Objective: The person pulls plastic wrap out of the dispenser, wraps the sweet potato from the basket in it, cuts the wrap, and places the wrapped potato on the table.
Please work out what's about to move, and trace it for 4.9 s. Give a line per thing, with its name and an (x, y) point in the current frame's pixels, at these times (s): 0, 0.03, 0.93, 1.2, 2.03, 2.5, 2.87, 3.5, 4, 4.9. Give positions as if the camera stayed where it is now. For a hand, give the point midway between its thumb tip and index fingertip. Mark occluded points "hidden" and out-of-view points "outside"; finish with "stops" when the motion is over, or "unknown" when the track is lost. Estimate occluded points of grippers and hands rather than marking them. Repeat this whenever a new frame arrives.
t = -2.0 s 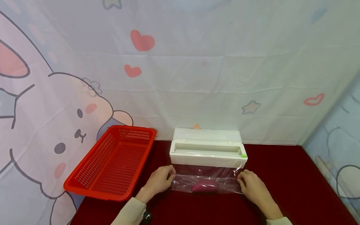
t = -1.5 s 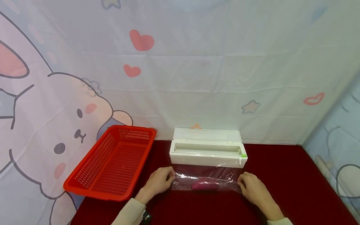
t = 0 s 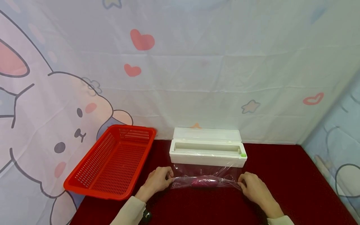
clear plastic wrap sheet: (206, 177) (206, 177) (207, 179) (208, 178) (215, 180) stops
left hand: (172, 175) (172, 175) (173, 173) (172, 172) (185, 166) (193, 165) (200, 163) (207, 161) (213, 160) (219, 159)
right hand: (234, 180) (234, 180) (236, 179) (237, 178) (239, 166) (241, 160) (240, 157) (237, 153) (235, 151) (235, 150)

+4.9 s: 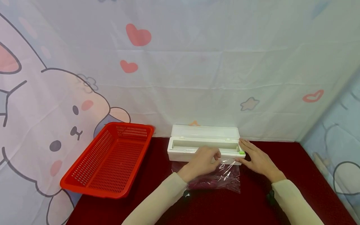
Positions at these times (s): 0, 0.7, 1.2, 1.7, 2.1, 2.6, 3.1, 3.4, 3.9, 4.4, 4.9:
left hand: (217, 157) (225, 155) (232, 151) (238, 150) (239, 149) (239, 150) (237, 151) (235, 151) (233, 151) (232, 151) (230, 150)

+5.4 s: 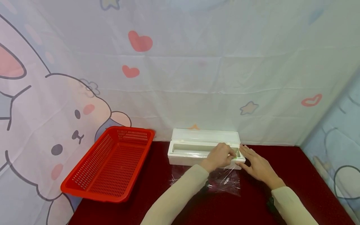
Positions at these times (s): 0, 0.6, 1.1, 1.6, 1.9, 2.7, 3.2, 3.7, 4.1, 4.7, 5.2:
left hand: (229, 154) (228, 154) (227, 154) (224, 153) (223, 153) (216, 153) (214, 153) (210, 152) (207, 152) (205, 152) (199, 151)

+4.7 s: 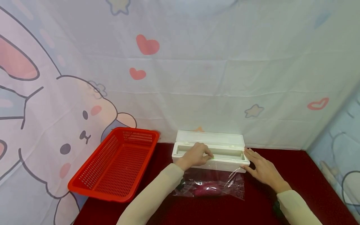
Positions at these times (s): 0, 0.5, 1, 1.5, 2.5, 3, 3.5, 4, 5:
left hand: (209, 154) (203, 153) (197, 153) (194, 152) (190, 153) (189, 153) (185, 152) (179, 152) (174, 151)

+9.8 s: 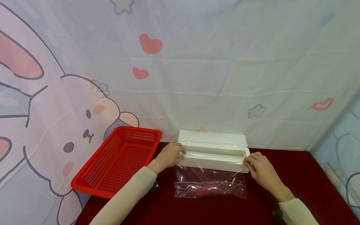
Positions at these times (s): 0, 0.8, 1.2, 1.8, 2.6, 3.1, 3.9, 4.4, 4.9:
clear plastic wrap sheet: (211, 181) (212, 180) (211, 180) (211, 181) (212, 182) (211, 184) (211, 185) (211, 187) (212, 189)
left hand: (184, 153) (184, 154) (183, 153) (183, 154) (180, 159) (179, 162) (179, 165) (178, 170) (178, 178)
right hand: (240, 160) (241, 161) (241, 161) (242, 163) (245, 169) (244, 172) (245, 177) (246, 181) (246, 190)

